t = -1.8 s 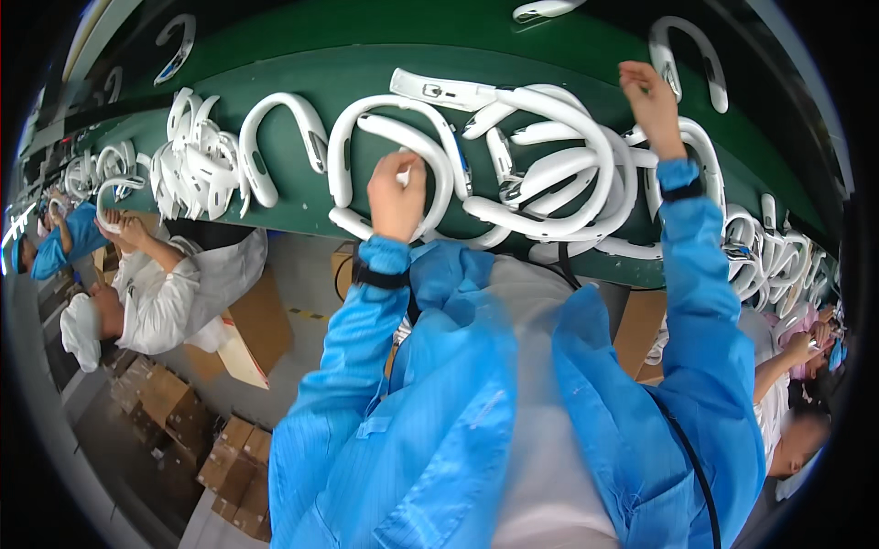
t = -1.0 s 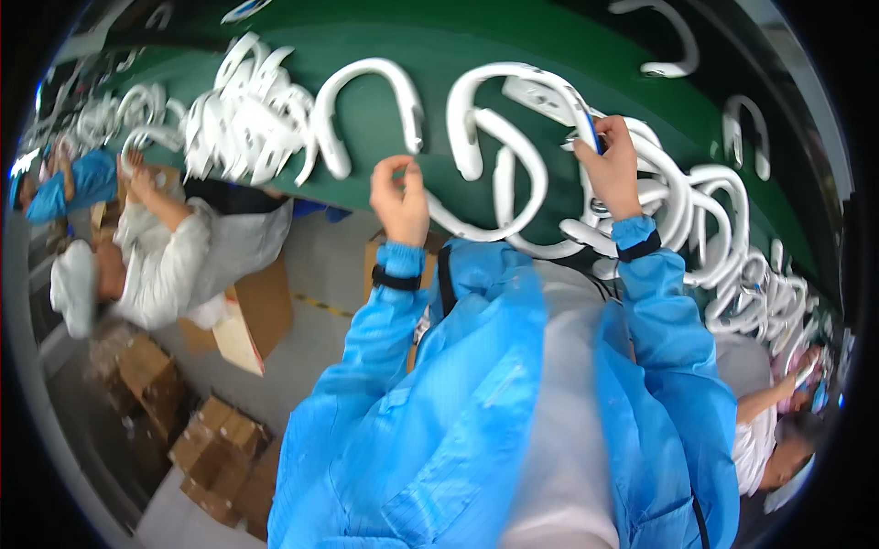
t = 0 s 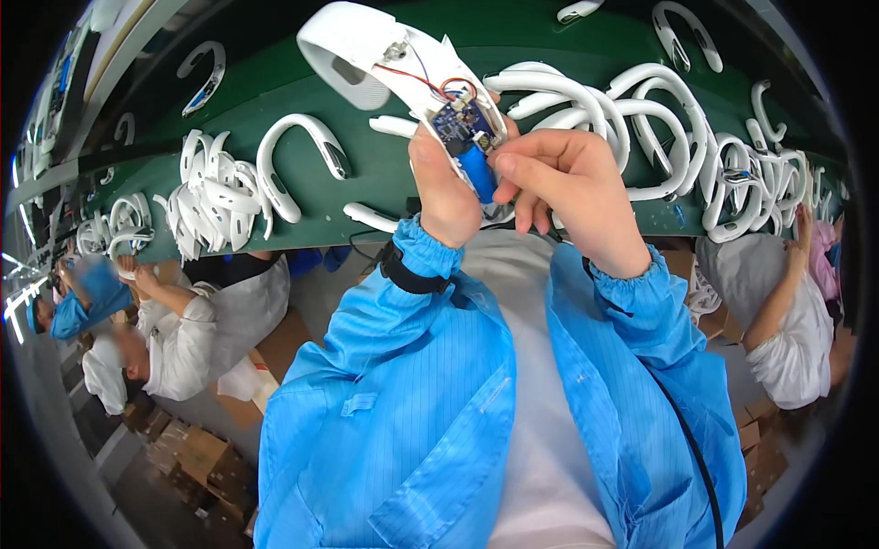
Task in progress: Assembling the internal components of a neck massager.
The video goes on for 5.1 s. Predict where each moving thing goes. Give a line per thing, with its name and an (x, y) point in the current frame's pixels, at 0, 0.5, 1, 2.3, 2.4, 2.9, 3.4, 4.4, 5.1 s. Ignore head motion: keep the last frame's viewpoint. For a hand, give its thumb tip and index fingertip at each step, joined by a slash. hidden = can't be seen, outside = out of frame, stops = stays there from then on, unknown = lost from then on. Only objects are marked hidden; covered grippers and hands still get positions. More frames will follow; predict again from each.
white neck massager with exposed circuit board and blue battery: (412, 75) (401, 50) (410, 57) (399, 70) (401, 69) (420, 76) (412, 60) (375, 97) (396, 106)
left hand: (390, 139)/(489, 103) (491, 185)/(499, 109) (520, 199)/(504, 117) (504, 201)/(495, 115) (508, 199)/(498, 118) (527, 216)/(506, 116) (517, 203)/(505, 109) (498, 254)/(506, 136) (555, 271)/(517, 132)
right hand: (507, 167)/(492, 167) (522, 153)/(507, 160) (520, 158)/(507, 162) (515, 168)/(504, 167) (516, 167)/(504, 165) (525, 171)/(515, 174) (533, 166)/(518, 162) (535, 194)/(528, 198) (553, 200)/(553, 204)

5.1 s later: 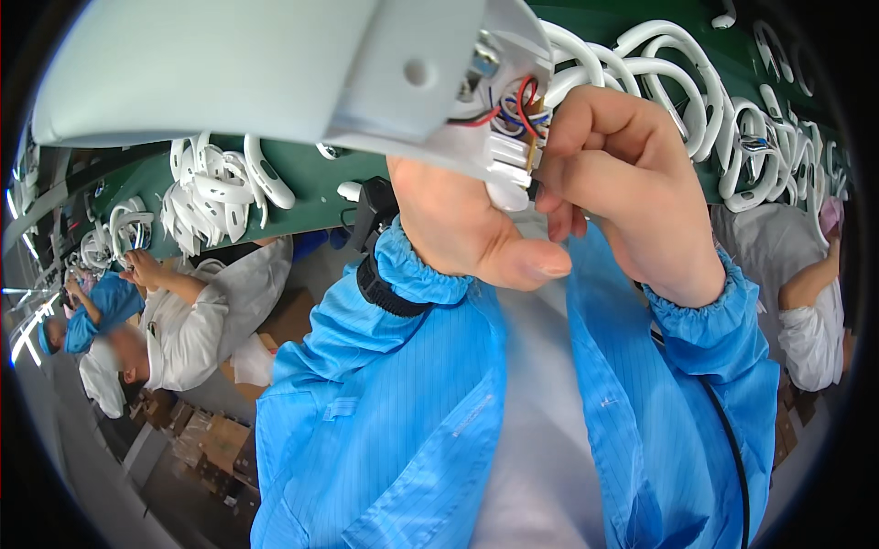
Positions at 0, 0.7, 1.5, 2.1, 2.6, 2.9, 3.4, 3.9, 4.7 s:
white neck massager with exposed circuit board and blue battery: (330, 75) (333, 66) (307, 40) (300, 71) (301, 63) (295, 72) (307, 59) (316, 36) (370, 29)
left hand: (564, 275)/(508, 92) (559, 243)/(509, 101) (523, 247)/(493, 92) (511, 281)/(502, 103) (520, 294)/(507, 114) (522, 296)/(512, 117) (503, 273)/(473, 76) (579, 194)/(513, 95) (592, 237)/(528, 87)
right hand: (559, 175)/(560, 180) (543, 173)/(535, 171) (549, 155)/(540, 159) (533, 172)/(514, 155) (539, 170)/(519, 155) (543, 169)/(522, 157) (545, 163)/(526, 148) (543, 140)/(540, 123) (580, 168)/(567, 152)

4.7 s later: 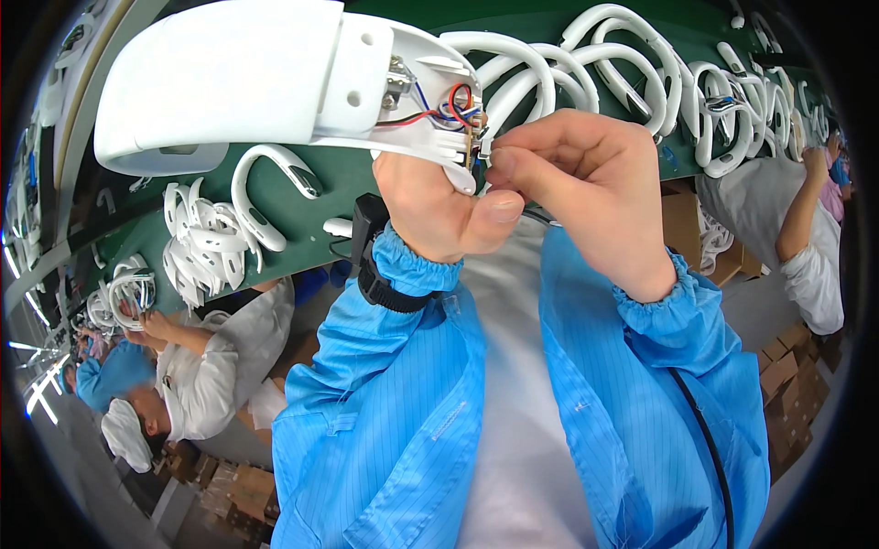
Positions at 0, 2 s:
white neck massager with exposed circuit board and blue battery: (302, 82) (373, 229)
left hand: (520, 220)/(456, 100) (324, 331)/(379, 160)
right hand: (510, 162)/(497, 150) (677, 221)/(672, 212)

